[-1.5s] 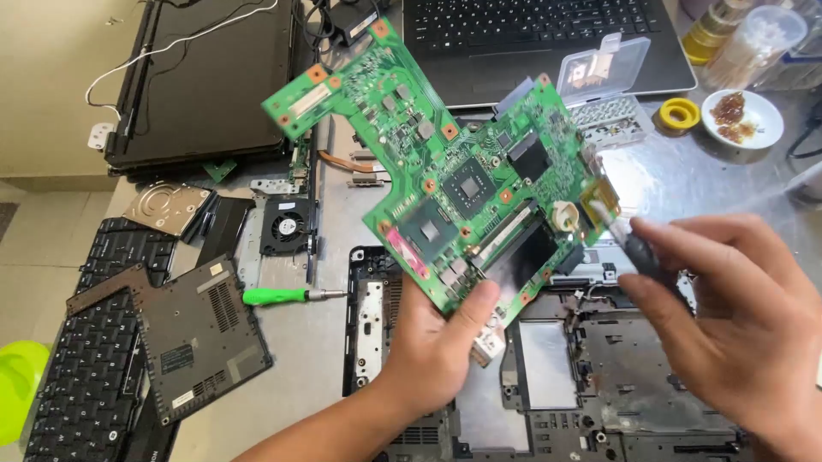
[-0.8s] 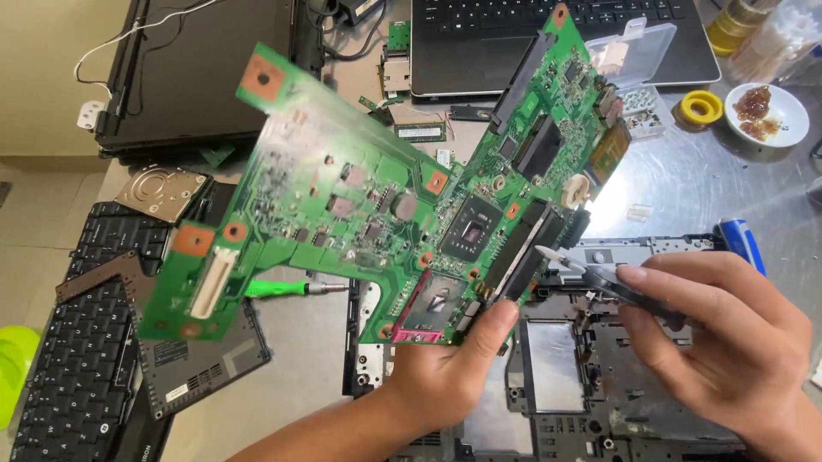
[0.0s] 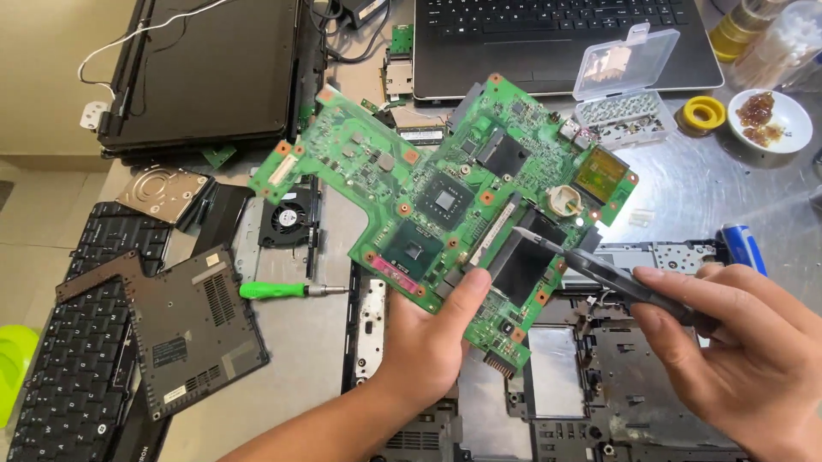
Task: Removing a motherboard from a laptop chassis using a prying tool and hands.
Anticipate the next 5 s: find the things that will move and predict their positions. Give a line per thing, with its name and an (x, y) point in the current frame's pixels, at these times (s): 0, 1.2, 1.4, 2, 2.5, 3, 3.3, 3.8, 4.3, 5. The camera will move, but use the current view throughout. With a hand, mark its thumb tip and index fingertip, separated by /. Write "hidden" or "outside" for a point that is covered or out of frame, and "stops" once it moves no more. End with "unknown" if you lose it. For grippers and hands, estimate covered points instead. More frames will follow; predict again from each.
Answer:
green laptop motherboard: (444, 201) (450, 203) (457, 203) (467, 202) (472, 201) (481, 203) (477, 201) (484, 209) (483, 203) (475, 207)
dark grey double-ended brush tool: (636, 290) (605, 319) (630, 297) (628, 307) (628, 309) (660, 292) (661, 285) (687, 290) (668, 299) (691, 290)
left hand: (478, 276)/(467, 237) (493, 286)/(492, 241) (505, 295)/(508, 265) (478, 265)/(480, 223) (487, 269)/(502, 241) (499, 280)/(495, 308) (490, 276)/(473, 312) (483, 262)/(502, 233) (496, 273)/(502, 245) (474, 257)/(489, 223)
right hand: (642, 306)/(654, 270) (611, 338)/(609, 303) (636, 311)/(637, 277) (631, 321)/(634, 286) (625, 321)/(622, 288) (654, 294)/(659, 270) (649, 281)/(652, 262) (676, 285)/(687, 263) (653, 295)/(661, 273) (681, 295)/(696, 266)

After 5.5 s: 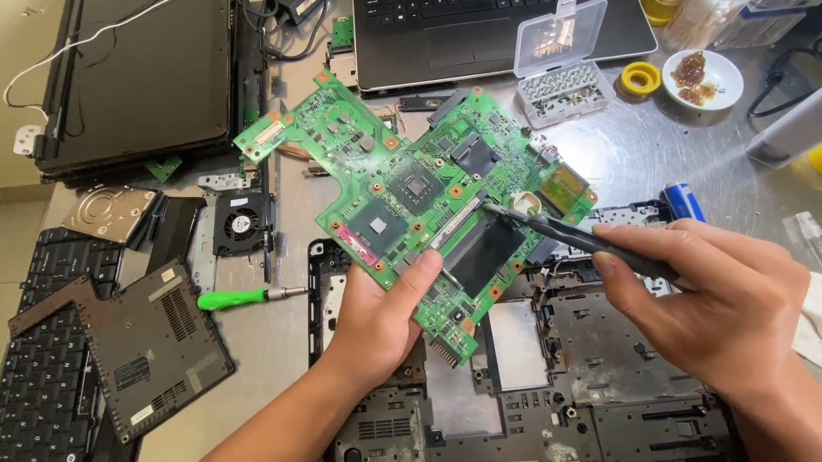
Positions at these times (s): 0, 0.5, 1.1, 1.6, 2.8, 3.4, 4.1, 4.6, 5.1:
green laptop motherboard: (416, 189) (420, 190) (433, 202) (452, 211) (451, 206) (427, 197) (482, 245) (471, 255) (463, 263)
dark grey double-ended brush tool: (610, 252) (595, 267) (590, 282) (631, 275) (678, 204) outside (649, 282) (623, 316) (588, 348)
left hand: (430, 255)/(431, 213) (443, 266)/(451, 224) (457, 280)/(467, 228) (460, 301)/(450, 274) (461, 297)/(449, 276) (441, 282)/(448, 257) (477, 343)/(456, 238) (460, 305)/(456, 239) (457, 307)/(450, 243)
right hand: (597, 254)/(602, 230) (585, 270)/(588, 245) (583, 291)/(585, 261) (629, 284)/(639, 243) (708, 226)/(713, 195) (788, 139)/(782, 143) (560, 264)/(579, 247) (539, 299)/(567, 290) (514, 340)/(531, 319)

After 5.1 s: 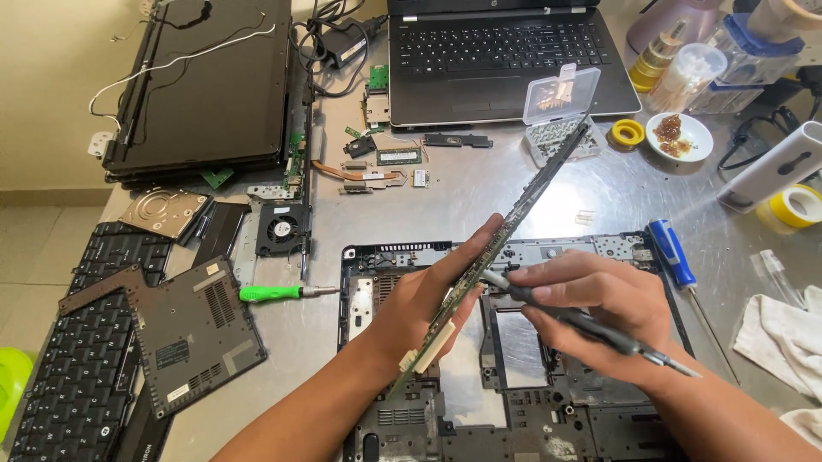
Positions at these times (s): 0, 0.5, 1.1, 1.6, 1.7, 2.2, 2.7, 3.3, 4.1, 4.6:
green laptop motherboard: (488, 254) (483, 251) (487, 256) (485, 247) (485, 248) (515, 259) (482, 251) (483, 247) (450, 199) (441, 198)
dark grey double-ended brush tool: (584, 322) (578, 323) (584, 313) (583, 305) (583, 304) (615, 294) (593, 306) (609, 300) (683, 252) (659, 251)
left hand: (479, 293)/(481, 234) (478, 293)/(481, 233) (478, 294)/(479, 236) (475, 288)/(472, 233) (473, 292)/(471, 234) (502, 316)/(491, 248) (481, 303)/(472, 247) (484, 304)/(481, 299) (459, 267)/(453, 223) (427, 232)/(430, 224)
right hand: (526, 318)/(540, 299) (521, 318)/(536, 302) (530, 310)/(549, 297) (537, 293)/(536, 292) (543, 297)/(533, 294) (573, 272)/(557, 288) (545, 308)/(564, 286) (563, 292)/(583, 285) (638, 234)/(702, 222) (623, 245)/(688, 230)

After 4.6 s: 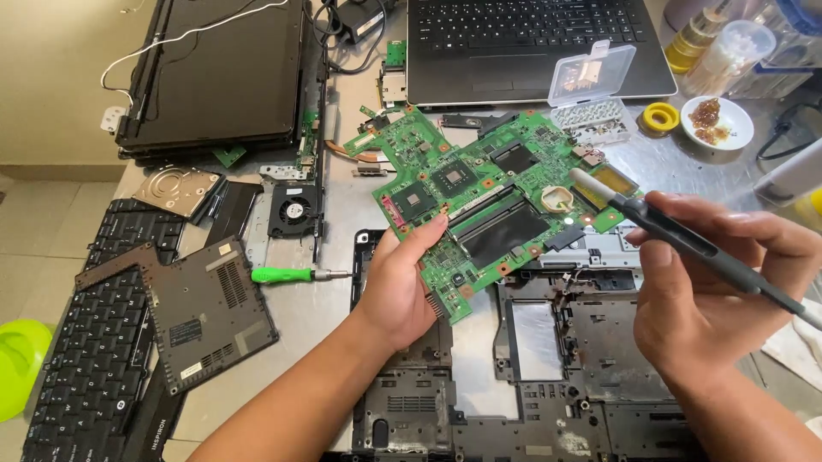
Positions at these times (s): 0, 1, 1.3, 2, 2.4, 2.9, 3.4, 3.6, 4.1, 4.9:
green laptop motherboard: (460, 184) (482, 189) (485, 193) (488, 192) (482, 189) (445, 170) (445, 165) (442, 164) (445, 165) (449, 167)
dark grey double-ended brush tool: (700, 249) (614, 279) (623, 269) (637, 264) (605, 287) (666, 271) (632, 261) (614, 274) (612, 273) (609, 280)
left hand: (444, 219)/(446, 210) (486, 259)/(496, 222) (485, 260)/(496, 219) (486, 264)/(495, 226) (485, 255)/(493, 220) (437, 215)/(452, 201) (454, 229)/(456, 194) (453, 229)/(455, 193) (456, 230)/(458, 193) (451, 224)/(451, 196)
right hand: (659, 241)/(735, 227) (574, 283)/(600, 263) (581, 275)/(607, 255) (591, 261)/(620, 247) (568, 295)/(588, 276) (639, 271)/(681, 253) (596, 262)/(625, 247) (581, 273)/(605, 265) (577, 273)/(603, 264) (573, 282)/(596, 272)

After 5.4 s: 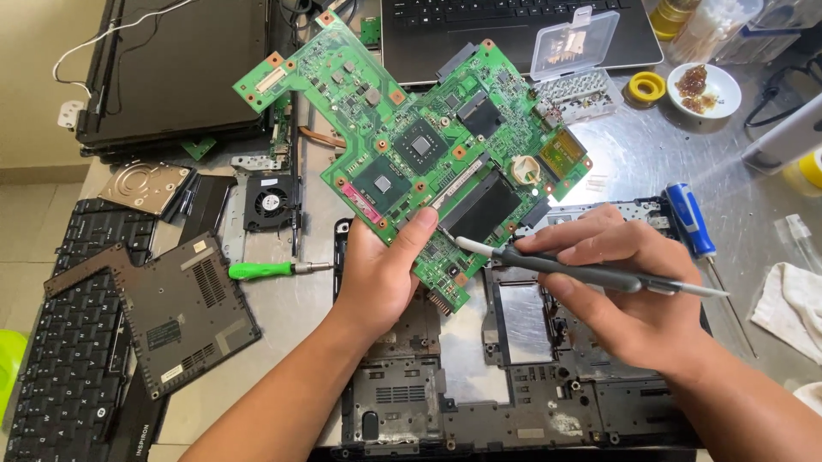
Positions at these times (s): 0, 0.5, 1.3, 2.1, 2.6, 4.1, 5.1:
green laptop motherboard: (421, 149) (420, 147) (410, 147) (417, 147) (401, 142) (410, 152) (492, 213)
dark grey double-ended brush tool: (588, 272) (621, 237) (604, 252) (587, 250) (656, 260) (788, 198) (736, 233)
left hand: (427, 211)/(437, 190) (428, 212)/(436, 188) (424, 211)/(434, 196) (428, 213)/(433, 220) (392, 191)/(403, 155) (392, 187)/(393, 171) (436, 239)/(435, 198)
right hand: (552, 281)/(570, 266) (587, 240)/(617, 229) (565, 249)/(588, 245) (548, 253)/(571, 241) (638, 270)/(667, 239) outside/(806, 165) (747, 375)/(732, 284)

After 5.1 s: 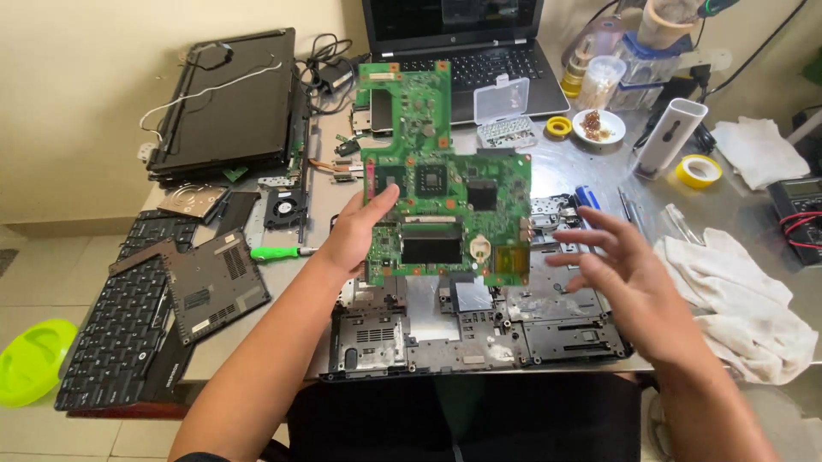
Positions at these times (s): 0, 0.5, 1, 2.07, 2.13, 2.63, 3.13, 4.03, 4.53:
green laptop motherboard: (433, 184) (485, 321) (485, 393) outside (503, 461) (484, 387) (477, 288) (429, 202) (466, 251)
left hand: (393, 190)/(400, 182) (349, 429)/(471, 415) (409, 453)/outside outside outside (407, 421)/(406, 384) (322, 302)/(356, 265) (353, 250)/(345, 248) (397, 210)/(441, 198)
right hand: (582, 257)/(578, 212) (579, 410)/(575, 376) outside outside outside outside (565, 384)/(556, 389) (711, 254)/(719, 236) (636, 230)/(639, 200)

